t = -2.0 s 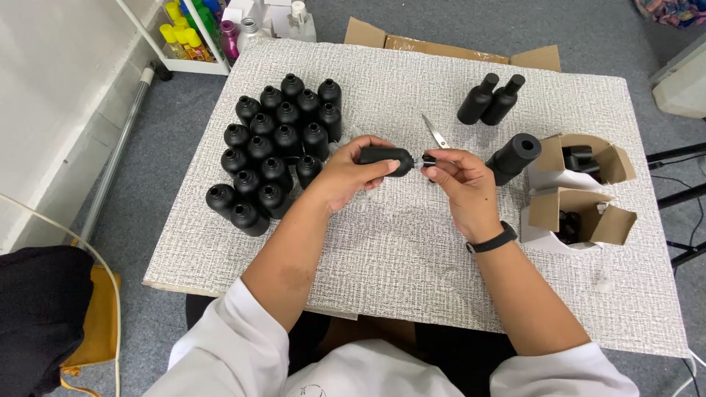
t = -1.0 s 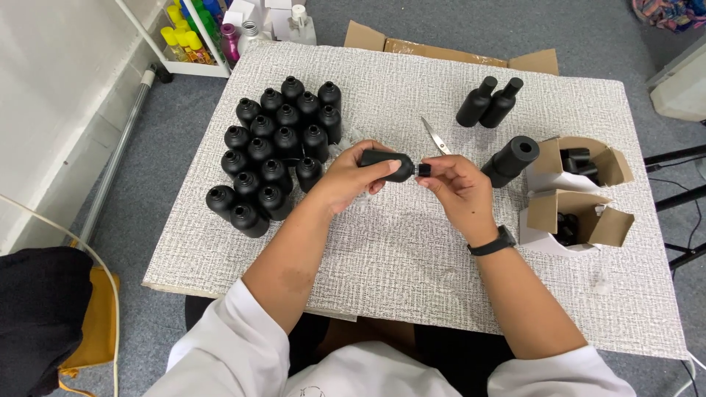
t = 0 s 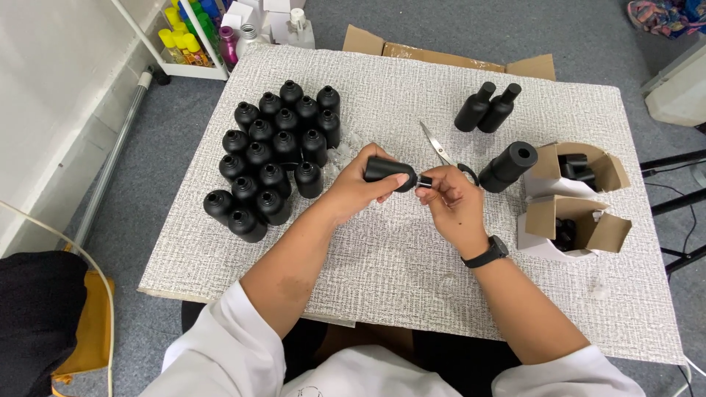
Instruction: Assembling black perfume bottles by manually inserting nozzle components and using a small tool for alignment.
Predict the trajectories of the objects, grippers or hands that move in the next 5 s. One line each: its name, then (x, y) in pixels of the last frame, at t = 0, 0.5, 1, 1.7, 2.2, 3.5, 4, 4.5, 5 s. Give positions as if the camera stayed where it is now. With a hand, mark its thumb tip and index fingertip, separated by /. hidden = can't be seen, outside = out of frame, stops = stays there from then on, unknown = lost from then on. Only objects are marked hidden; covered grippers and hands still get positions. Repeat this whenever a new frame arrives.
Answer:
matte black perfume bottle: (390, 173) (391, 168) (370, 156) (372, 162) (368, 158) (380, 171) (385, 175) stops
spray pump with black collar: (425, 182) (427, 168) (402, 140) (407, 160) (403, 153) hidden hidden hidden hidden
black cylindrical pressing tool: (507, 167) (507, 167) (507, 167) (474, 153) (454, 156) (445, 182) stops
left hand: (400, 181)/(393, 169) (402, 175)/(396, 158) (366, 140)/(375, 147) (378, 146)/(376, 156) (375, 140)/(373, 151) (391, 161)/(381, 160) (396, 165)/(381, 165) (399, 164)/(382, 165) (396, 166)/(383, 171)
right hand: (421, 186)/(423, 177) (424, 178)/(430, 154) (496, 150)/(523, 126) (486, 147)/(507, 132) (479, 152)/(463, 151) (442, 174)/(457, 170) (438, 173)/(453, 172) (443, 167)/(455, 176) (443, 165)/(456, 173)

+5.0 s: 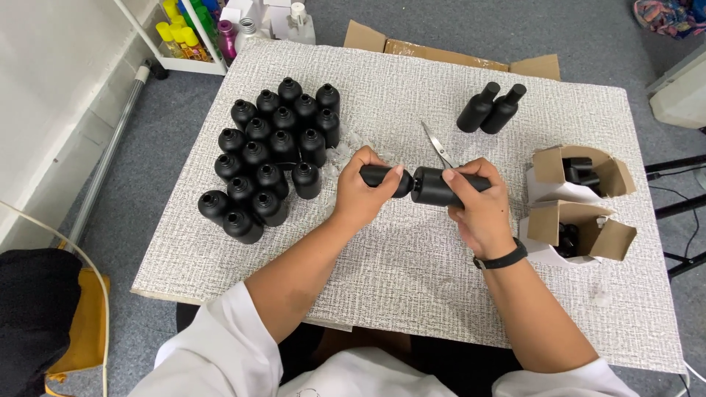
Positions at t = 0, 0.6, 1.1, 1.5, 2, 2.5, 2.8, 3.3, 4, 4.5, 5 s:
matte black perfume bottle: (386, 180) (384, 181) (386, 180) (385, 175) (388, 188) (392, 193) (391, 188) (393, 190) (389, 189) stops
left hand: (396, 168)/(383, 173) (399, 169)/(385, 174) (398, 169)/(380, 173) (399, 163)/(383, 166) (401, 186)/(399, 191) (406, 199)/(402, 193) (405, 193)/(401, 189) (409, 195)/(406, 189) (405, 199)/(403, 183) (409, 192)/(407, 178) (389, 167)/(405, 164)
right hand: (445, 168)/(457, 177) (440, 169)/(452, 178) (437, 167)/(453, 177) (445, 162)/(454, 177) (468, 164)/(474, 175) (460, 166)/(466, 176) (473, 162)/(476, 177) (460, 162)/(468, 177) (455, 163)/(462, 178) (466, 163)/(471, 178) (476, 162)/(475, 177)

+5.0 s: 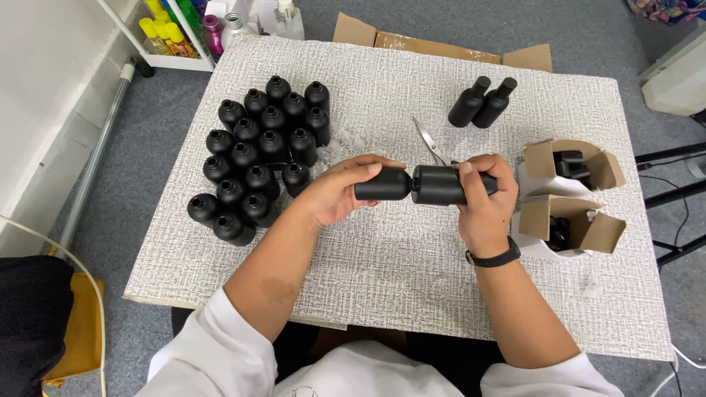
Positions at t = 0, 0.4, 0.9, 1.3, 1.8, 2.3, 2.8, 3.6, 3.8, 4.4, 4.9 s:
left hand: (380, 167)/(397, 163) (393, 190)/(393, 192) (398, 192)/(394, 186) (399, 199)/(395, 187) (401, 203)/(399, 172) (391, 177)/(393, 166) (390, 190)/(397, 154) (400, 201)/(403, 177) (404, 205)/(406, 176) (405, 207)/(405, 187) (406, 202)/(403, 181)
right hand: (468, 160)/(468, 174) (462, 165)/(463, 181) (460, 164)/(460, 177) (455, 162)/(459, 175) (450, 161)/(453, 177) (474, 156)/(469, 172) (476, 158)/(472, 171) (474, 161)/(470, 178) (475, 162)/(473, 179) (465, 167)/(468, 183) (472, 161)/(472, 178)

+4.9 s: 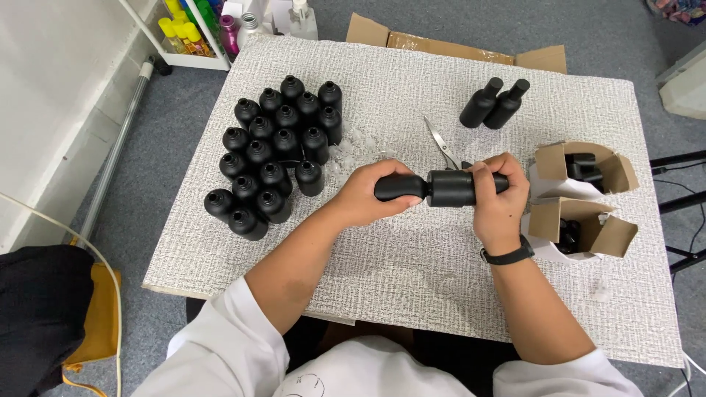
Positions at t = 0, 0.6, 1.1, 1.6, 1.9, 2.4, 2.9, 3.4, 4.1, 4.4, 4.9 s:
matte black perfume bottle: (400, 189) (401, 187) (397, 184) (397, 172) (394, 165) (388, 185) (397, 191) (403, 188) (405, 190) (409, 187) (409, 201)
black cylindrical pressing tool: (466, 187) (465, 186) (457, 187) (456, 176) (455, 175) (458, 183) (464, 186) (469, 184) (467, 187) (468, 183) (478, 188)
left hand: (415, 200)/(413, 179) (417, 197)/(414, 179) (409, 188)/(409, 175) (412, 189)/(404, 160) (407, 182)/(407, 167) (403, 167)/(400, 187) (407, 178)/(404, 197) (415, 188)/(414, 182) (419, 196)/(416, 186) (423, 200)/(423, 171) (410, 179)/(424, 206)
right hand: (482, 161)/(482, 178) (478, 158)/(480, 174) (465, 160)/(467, 175) (478, 154)/(475, 164) (478, 155)/(473, 164) (477, 156)/(470, 169) (483, 159)/(483, 175) (492, 157)/(489, 174) (482, 158)/(482, 173) (483, 157)/(486, 173) (498, 158)/(500, 176)

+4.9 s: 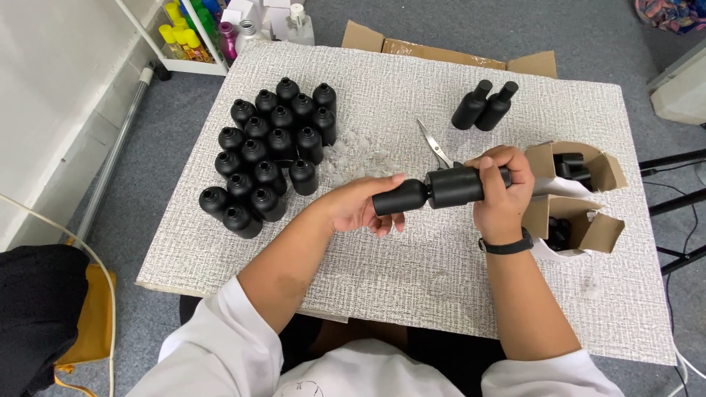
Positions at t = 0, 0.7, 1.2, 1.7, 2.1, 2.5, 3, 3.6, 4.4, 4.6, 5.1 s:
matte black perfume bottle: (399, 197) (391, 196) (393, 195) (397, 187) (394, 180) (393, 189) (395, 186) (383, 175) (378, 170) (371, 166) (362, 163)
spray pump with black collar: hidden hidden hidden hidden hidden hidden hidden (410, 154) (394, 141) (387, 135) (372, 132)
black cylindrical pressing tool: (467, 184) (452, 186) (450, 187) (461, 179) (464, 178) (460, 183) (457, 183) (508, 139) (504, 142) (499, 144) (505, 142)
left hand: (400, 176)/(415, 203) (405, 199)/(407, 198) (404, 202)/(403, 195) (411, 202)/(409, 173) (409, 204)/(411, 163) (408, 193)/(408, 185) (408, 192)/(406, 180) (380, 151)/(405, 171) (365, 155)/(395, 144) (363, 151)/(385, 139) (352, 144)/(379, 150)
right hand: (486, 155)/(487, 173) (462, 157)/(466, 172) (456, 158)/(460, 172) (473, 150)/(476, 165) (481, 148)/(482, 164) (472, 154)/(472, 168) (467, 156)/(471, 169) (524, 139)/(532, 139) (502, 138)/(524, 117) (502, 142)/(519, 121) (446, 156)/(448, 155)

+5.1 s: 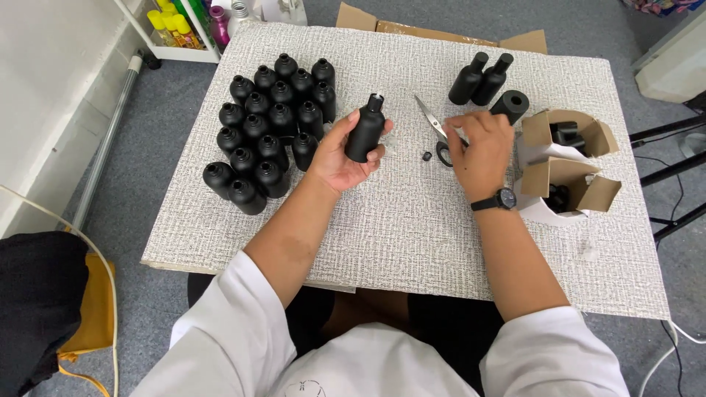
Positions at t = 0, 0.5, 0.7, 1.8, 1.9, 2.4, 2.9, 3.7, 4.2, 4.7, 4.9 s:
matte black perfume bottle: (365, 133) (363, 133) (363, 133) (373, 131) stops
spray pump with black collar: (375, 101) (375, 102) (374, 102) (394, 109) (393, 108) (399, 111) (399, 113) stops
small black nozzle button: (427, 156) (420, 155) (417, 149) (410, 106) (411, 107) stops
left hand: (355, 114)/(382, 120) (353, 110)/(383, 112) (352, 110)/(382, 111) (377, 117)/(389, 108) (377, 116)/(387, 106) (388, 126)/(389, 107) stops
right hand: (446, 126)/(449, 124) (418, 153)/(415, 150) (415, 147)/(413, 141) (420, 107)/(421, 112) (420, 110)/(422, 113) (422, 114)/(417, 100) (419, 116)/(416, 102) (418, 115)/(418, 102) (418, 117)/(419, 105) stops

